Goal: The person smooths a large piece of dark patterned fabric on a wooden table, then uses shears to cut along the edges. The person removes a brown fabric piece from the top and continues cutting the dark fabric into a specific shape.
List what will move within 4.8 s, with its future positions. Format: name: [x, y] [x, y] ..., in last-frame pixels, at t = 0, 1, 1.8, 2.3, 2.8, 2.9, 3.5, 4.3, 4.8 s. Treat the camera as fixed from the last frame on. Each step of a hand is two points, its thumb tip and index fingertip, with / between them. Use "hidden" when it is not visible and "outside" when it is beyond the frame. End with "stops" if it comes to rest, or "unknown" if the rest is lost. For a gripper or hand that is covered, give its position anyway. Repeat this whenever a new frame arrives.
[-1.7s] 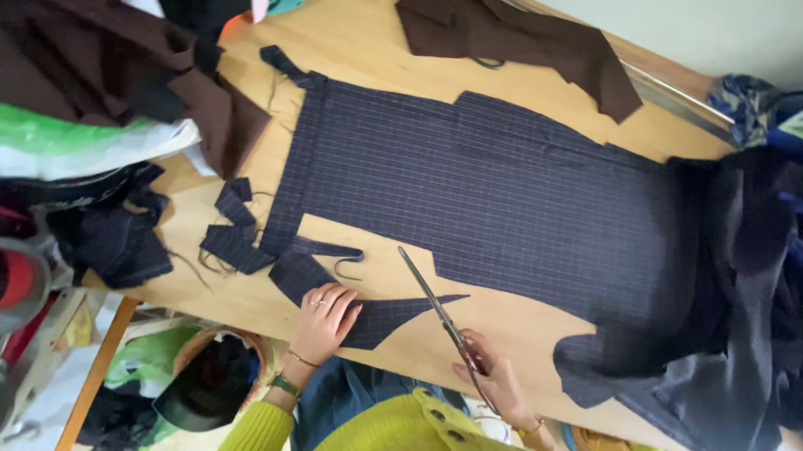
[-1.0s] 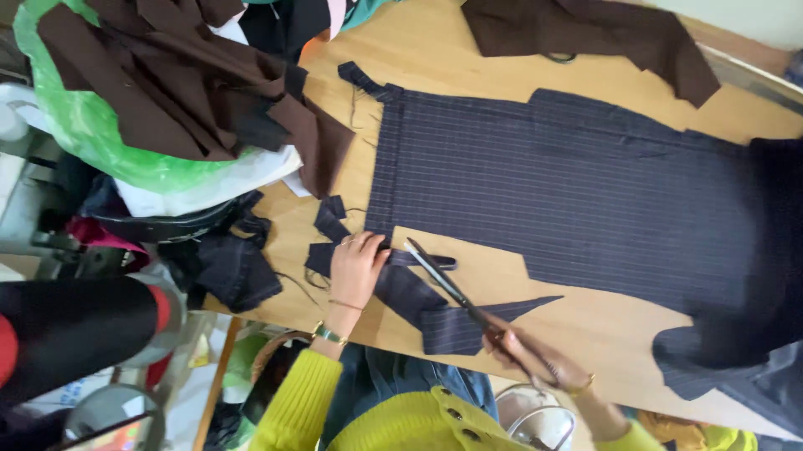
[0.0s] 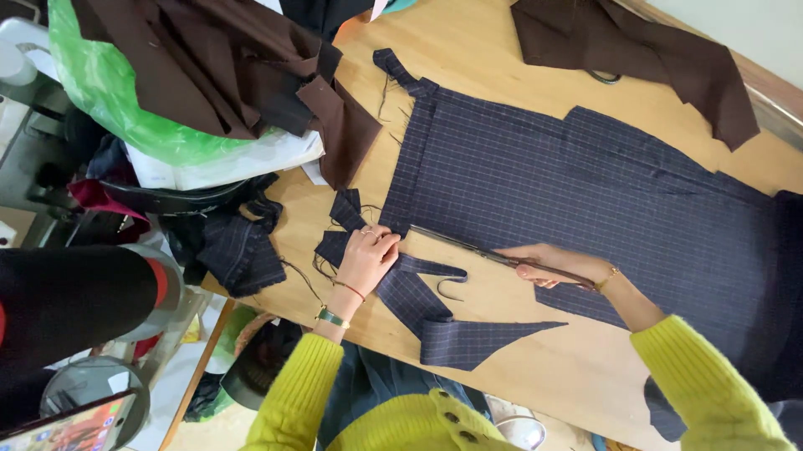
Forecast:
large tailor's shears: [502, 259] [434, 321] [394, 289] [395, 289] [402, 254] [402, 253] [409, 224] [414, 206] [415, 202]
left hand: [393, 242]/[399, 242] [386, 239]/[389, 233] [384, 238]/[389, 233] [381, 235]/[385, 233] stops
right hand: [514, 271]/[492, 259] [454, 322]/[421, 312] [398, 290]/[377, 284] [400, 294]/[380, 292] [406, 251]/[384, 257] [403, 252]/[385, 259] [414, 222]/[393, 233] [417, 204]/[394, 224] [421, 198]/[397, 213]

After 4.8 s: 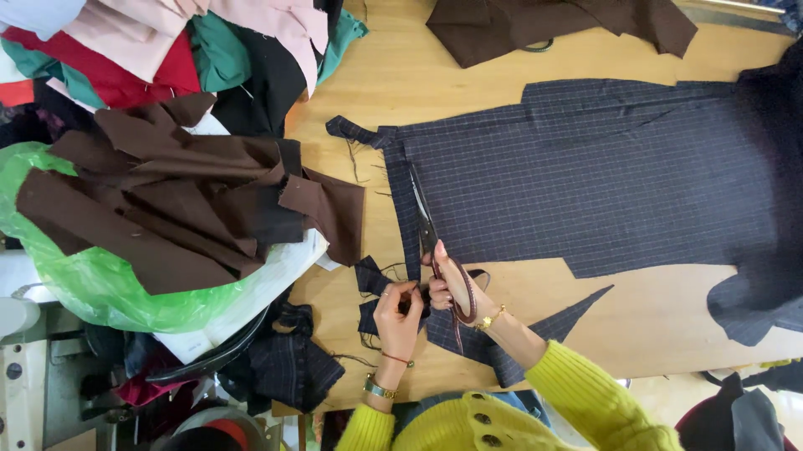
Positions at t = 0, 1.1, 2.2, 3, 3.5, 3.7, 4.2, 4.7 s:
large tailor's shears: [433, 244] [424, 201] [552, 360] [743, 360] [776, 360] [774, 355] [741, 356] [740, 320]
pointed navy fabric scrap: [497, 356] [497, 356] [529, 358] [531, 342] [500, 317] [478, 297] [546, 295] [546, 295]
long narrow navy fabric strip: [404, 213] [404, 213] [379, 208] stops
left hand: [415, 290]/[416, 284] [415, 290]/[417, 285] [495, 325]/[488, 309] [575, 336]/[584, 315] [527, 311]/[531, 304] [503, 303]/[507, 300] [619, 305]/[627, 291] [668, 288]/[687, 266]
right hand: [438, 240]/[420, 260] [425, 190]/[434, 228] [564, 377]/[531, 370] [763, 376]/[711, 360] [801, 373]/[744, 356] outside/[742, 349] [780, 376]/[718, 353] [771, 325]/[707, 310]

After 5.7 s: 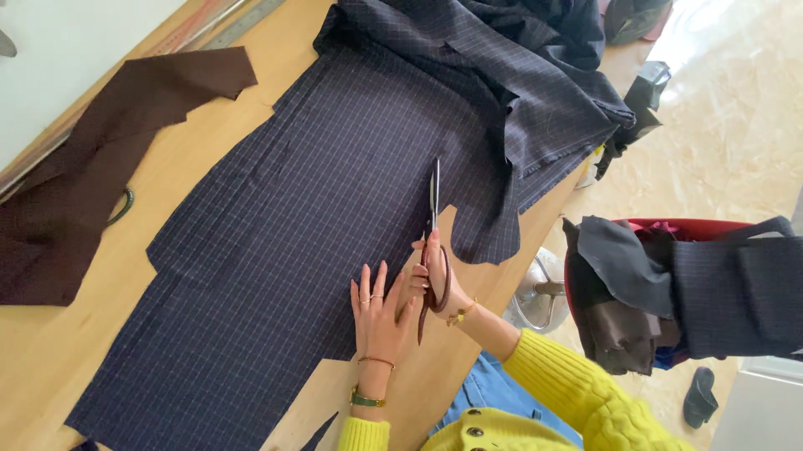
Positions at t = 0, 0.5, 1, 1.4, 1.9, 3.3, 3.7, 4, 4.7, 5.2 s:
large tailor's shears: [432, 238] [434, 213] [435, 193] [439, 183] [451, 181] [520, 128] [516, 128] [517, 128] [503, 123] [489, 123]
left hand: [414, 300]/[404, 273] [412, 297]/[404, 273] [415, 295]/[405, 271] [415, 294]/[405, 271] [415, 292]/[404, 270] [472, 135]/[454, 111] [471, 130]/[452, 107] [471, 128]/[449, 106] [469, 129]/[446, 103] [464, 124]/[438, 102]
right hand: [435, 229]/[411, 245] [435, 204]/[413, 218] [437, 180]/[417, 200] [440, 172]/[420, 191] [458, 169]/[434, 191] [528, 121]/[514, 143] [525, 122]/[511, 141] [521, 126]/[515, 145] [504, 122]/[505, 140] [492, 121]/[488, 141]

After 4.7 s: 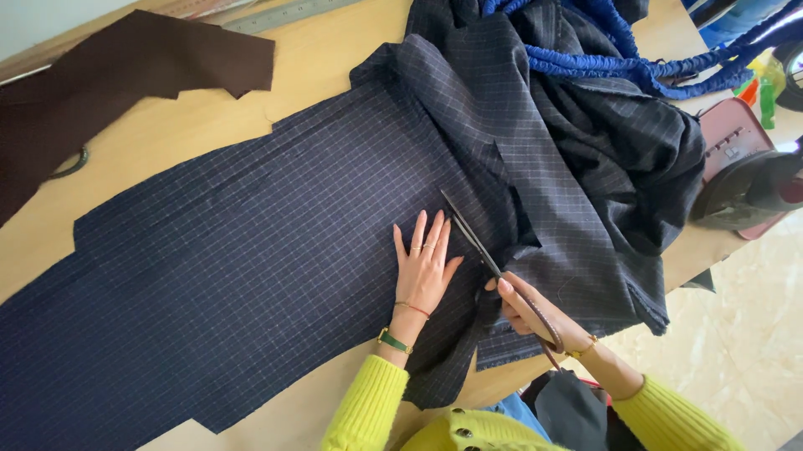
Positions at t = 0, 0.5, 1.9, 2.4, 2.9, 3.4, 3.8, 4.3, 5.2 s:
large tailor's shears: [499, 276] [483, 270] [444, 257] [426, 255] [421, 252] [413, 249] [410, 247] [415, 248] [501, 197]
left hand: [462, 257]/[450, 221] [457, 253]/[440, 217] [427, 233]/[415, 201] [420, 228]/[411, 198] [411, 227]/[407, 198] [408, 231]/[404, 201] [403, 229]/[401, 202] [405, 229]/[402, 201] [429, 247]/[422, 215]
right hand: [499, 279]/[492, 293] [485, 273]/[473, 285] [443, 263]/[428, 271] [423, 254]/[407, 263] [419, 255]/[394, 267] [410, 249]/[388, 254] [411, 245]/[383, 256] [416, 243]/[393, 268] [506, 198]/[494, 207]

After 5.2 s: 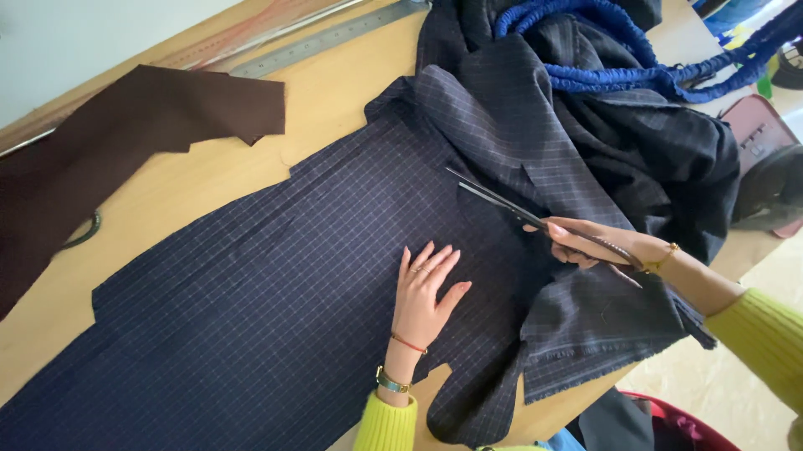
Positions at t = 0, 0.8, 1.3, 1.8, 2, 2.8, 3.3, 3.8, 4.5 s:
large tailor's shears: [540, 223] [525, 215] [519, 211] [493, 200] [494, 201] [468, 184] [459, 181] [454, 181] [477, 185]
right hand: [548, 225]/[531, 232] [536, 212]/[516, 226] [527, 213]/[511, 226] [496, 204]/[486, 213] [494, 203]/[487, 217] [464, 191]/[464, 201] [457, 189]/[458, 197] [455, 193]/[462, 196] [476, 195]/[476, 204]

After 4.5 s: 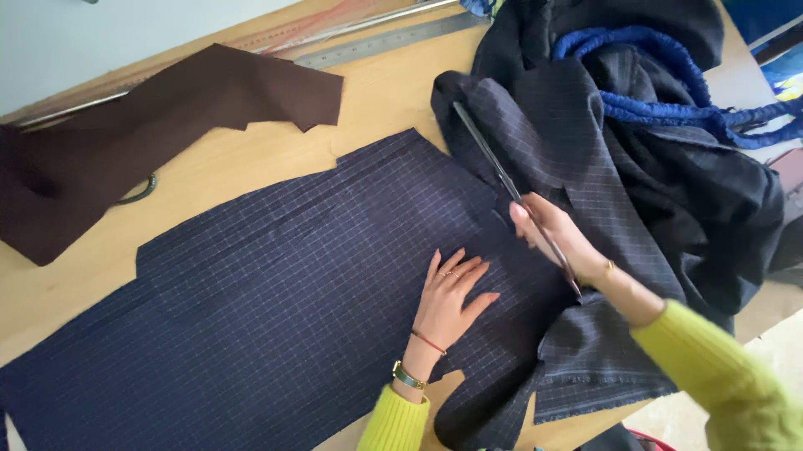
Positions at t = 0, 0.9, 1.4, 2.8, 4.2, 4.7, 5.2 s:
large tailor's shears: [516, 198] [542, 284] hidden [504, 223] [513, 247] [497, 354] [532, 391]
navy checked fabric panel: [276, 303] [276, 303] [276, 303] [276, 303] [265, 328] [234, 362] [211, 374]
bunched dark checked fabric: [621, 194] [622, 216] [602, 211] stops
left hand: [499, 294]/[489, 263] [436, 437]/[438, 420] [414, 447]/[413, 428] outside [33, 424]/outside outside [130, 403]/[84, 393]
right hand: [513, 208]/[511, 216] [563, 313]/[560, 299] [784, 77]/[779, 83] [499, 240]/[514, 240] [497, 269]/[515, 252] [483, 374]/[491, 359] [507, 407]/[525, 387]

